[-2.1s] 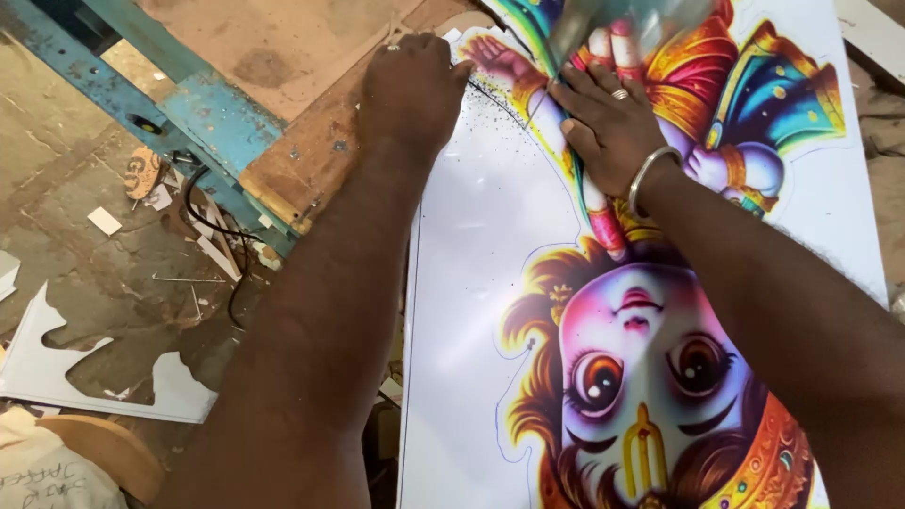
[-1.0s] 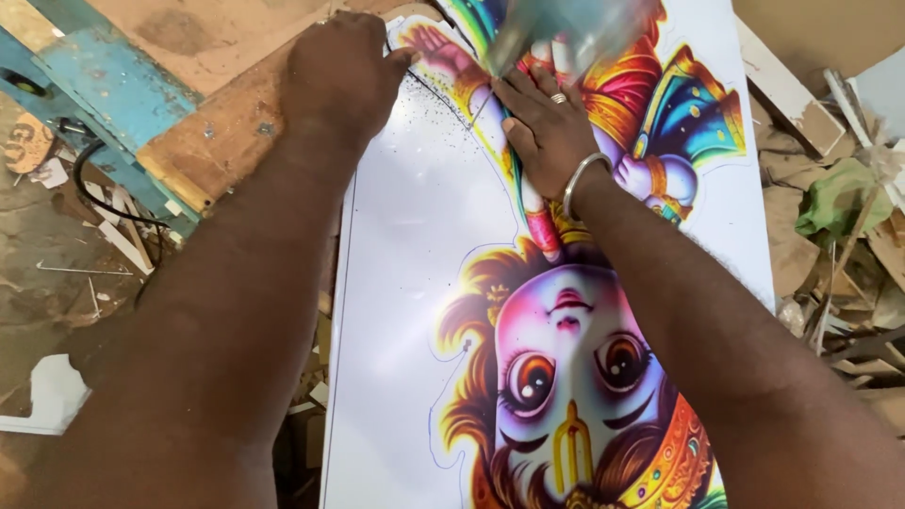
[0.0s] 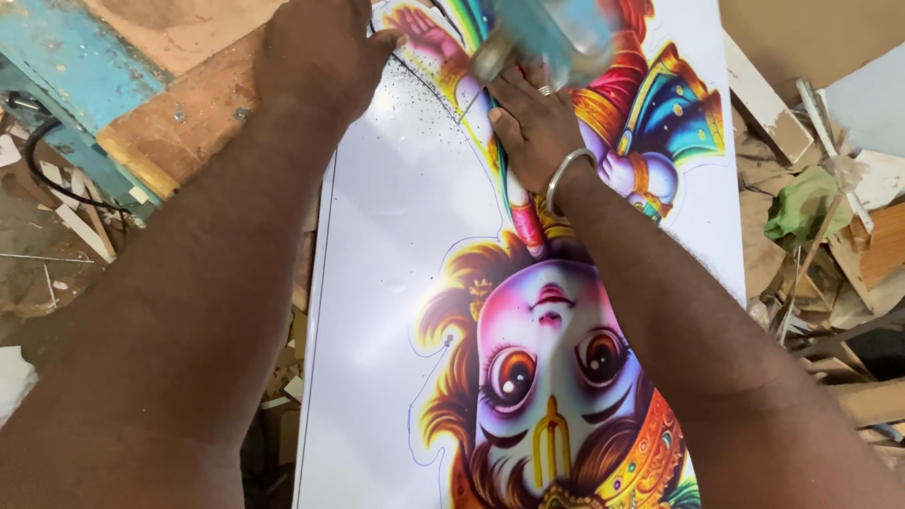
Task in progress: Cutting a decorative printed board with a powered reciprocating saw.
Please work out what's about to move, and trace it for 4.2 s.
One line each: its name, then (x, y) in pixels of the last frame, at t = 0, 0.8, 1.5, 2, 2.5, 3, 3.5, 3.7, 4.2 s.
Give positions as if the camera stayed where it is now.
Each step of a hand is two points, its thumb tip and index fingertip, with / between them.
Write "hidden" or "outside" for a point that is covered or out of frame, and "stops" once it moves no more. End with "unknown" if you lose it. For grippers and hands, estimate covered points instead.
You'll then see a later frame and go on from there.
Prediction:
white board printed with colorful Krishna figure: (543, 249) (536, 243) (535, 246) (534, 246) (533, 247) (536, 244) (523, 240) stops
left hand: (398, 40)/(360, 32) (422, 107)/(389, 36) (421, 104)/(394, 41) (419, 103)/(394, 44) (419, 103)/(389, 42) (419, 100)/(387, 39) (396, 93)/(361, 23) (397, 94)/(363, 25) (396, 95)/(363, 31)
right hand: (498, 117)/(490, 76) (491, 113)/(481, 71) (492, 113)/(484, 68) (491, 112)/(482, 68) (492, 114)/(492, 92) (488, 115)/(483, 84) (468, 105)/(462, 74) stops

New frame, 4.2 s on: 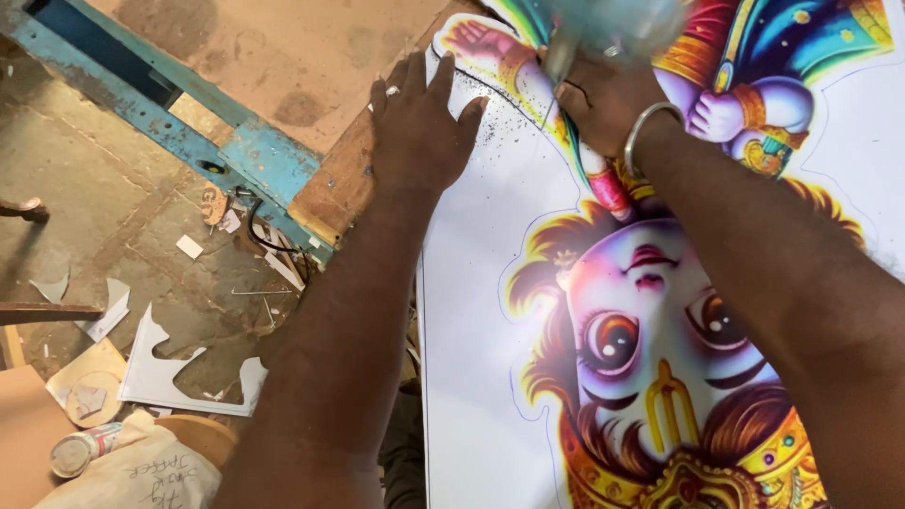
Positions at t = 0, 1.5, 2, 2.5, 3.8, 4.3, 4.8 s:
white board printed with colorful Krishna figure: (642, 222) (636, 207) (634, 201) (637, 211) (646, 218) (656, 204) (654, 197)
left hand: (482, 103)/(444, 54) (468, 94)/(431, 46) (465, 92)/(428, 47) (471, 92)/(444, 41) (450, 90)/(430, 40) (451, 90)/(429, 40) (486, 100)/(477, 51)
right hand: (560, 92)/(548, 58) (549, 80)/(531, 39) (546, 77)/(530, 37) (558, 72)/(541, 36) (625, 185)/(628, 132) (628, 175)/(631, 120) (629, 170)/(630, 117)

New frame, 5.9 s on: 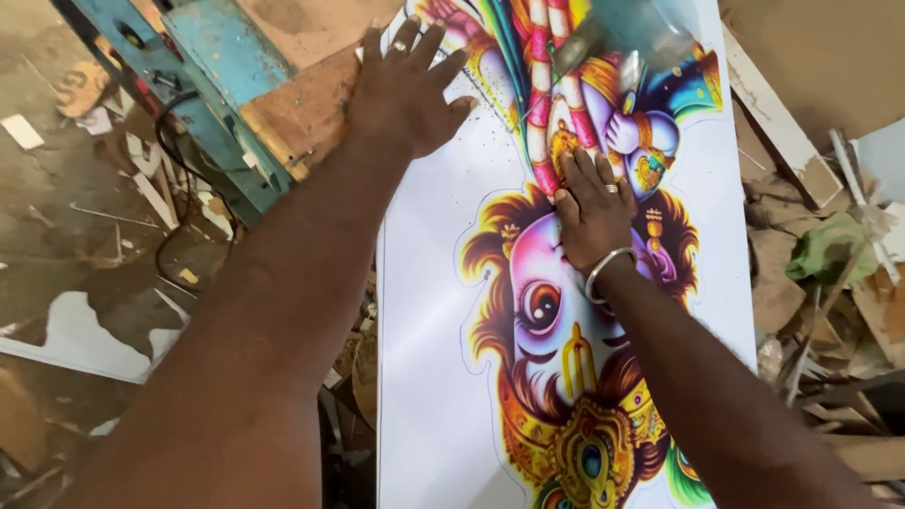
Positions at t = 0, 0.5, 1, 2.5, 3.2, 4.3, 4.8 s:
white board printed with colorful Krishna figure: (568, 215) (573, 213) (568, 209) (567, 200) (568, 194) (574, 161) (572, 142)
left hand: (469, 102)/(460, 48) (462, 101)/(453, 48) (465, 96)/(452, 43) (452, 87)/(431, 39) (450, 83)/(422, 32) unknown
right hand: (561, 195)/(566, 156) (561, 192)/(566, 153) (563, 188)/(567, 150) (562, 177)/(562, 134) (562, 170)/(561, 129) (564, 137)/(560, 95) (563, 114)/(557, 70)

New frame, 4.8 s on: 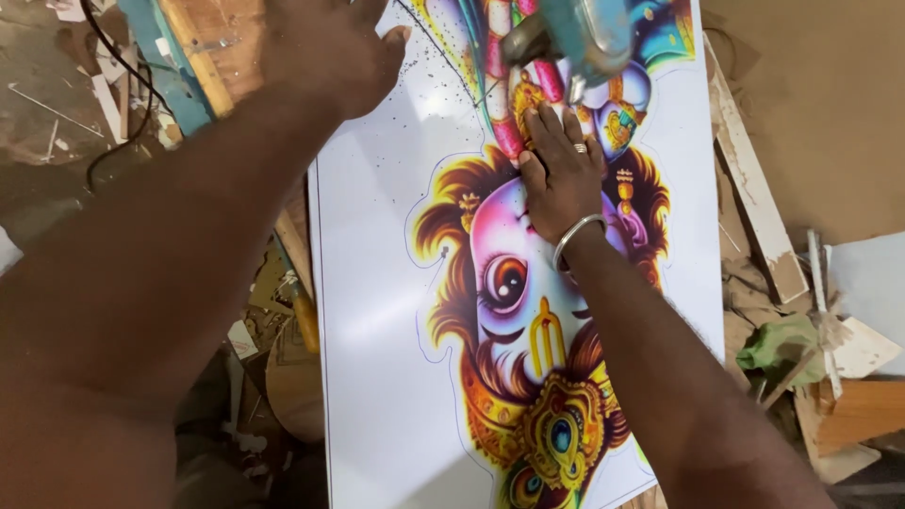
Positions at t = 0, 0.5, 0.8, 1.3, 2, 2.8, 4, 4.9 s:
white board printed with colorful Krishna figure: (527, 188) (525, 189) (524, 184) (525, 178) (522, 170) (522, 165) (499, 173) (496, 176)
right hand: (525, 157)/(532, 113) (522, 147)/(529, 102) (518, 146)/(523, 103) (518, 145)/(524, 97) (515, 135)/(521, 89) (516, 129)/(519, 82) (499, 137)/(509, 92) (490, 138)/(498, 91)

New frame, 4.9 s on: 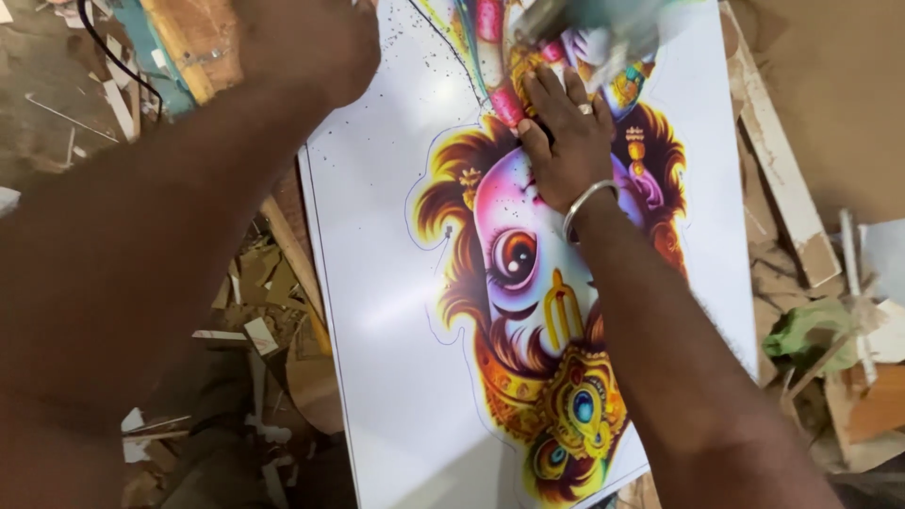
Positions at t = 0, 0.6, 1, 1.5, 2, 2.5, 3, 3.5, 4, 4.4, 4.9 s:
white board printed with colorful Krishna figure: (529, 164) (495, 170) (501, 138) (513, 132) (517, 124) (522, 116) (536, 98) (532, 71) stops
left hand: (350, 20)/(341, 15) (313, 13)/outside (368, 73)/outside (385, 75)/outside (387, 69)/outside (395, 65)/outside (411, 73)/outside (418, 65)/outside (421, 53)/outside (421, 54)/outside (419, 66)/outside
right hand: (522, 126)/(530, 77) (490, 134)/(494, 83) (498, 113)/(498, 62) (506, 109)/(503, 56) (506, 101)/(508, 62) (510, 97)/(517, 81) (513, 75)/(509, 42) (507, 56)/(496, 21) (508, 46)/(484, 3) (510, 46)/outside (511, 48)/(498, 6)

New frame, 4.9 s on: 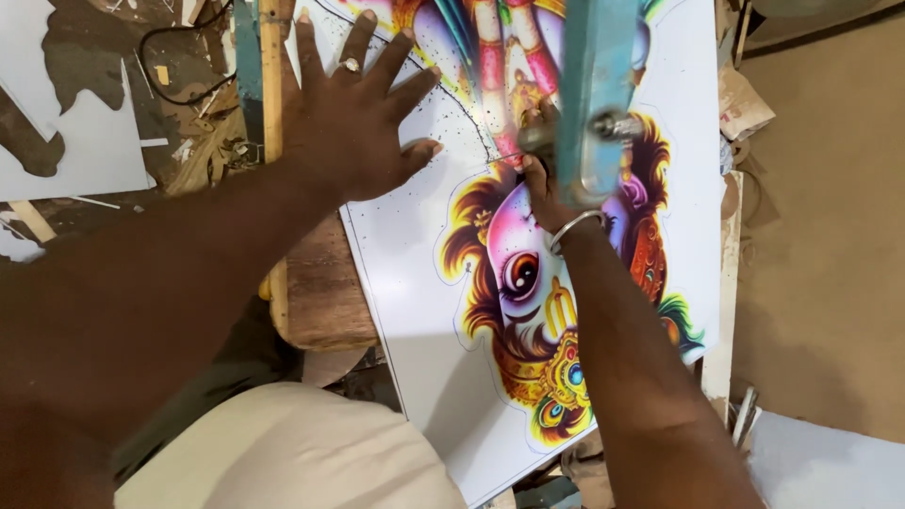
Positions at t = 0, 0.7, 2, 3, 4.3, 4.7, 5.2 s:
white board printed with colorful Krishna figure: (532, 189) (524, 198) (528, 212) (558, 183) (541, 195) (529, 115) (532, 109)
left hand: (431, 149)/(431, 68) (422, 142)/(425, 64) (418, 185)/(427, 106) (446, 193)/(427, 116) (422, 230)/(418, 149) (402, 291)/(410, 166) (408, 282)/(418, 154)
right hand: (529, 159)/(536, 120) (522, 164)/(532, 132) (525, 179)/(538, 130) (535, 154)/(527, 105) (626, 401)/(603, 414) (659, 265)/(685, 263) (482, 271)/(523, 215)

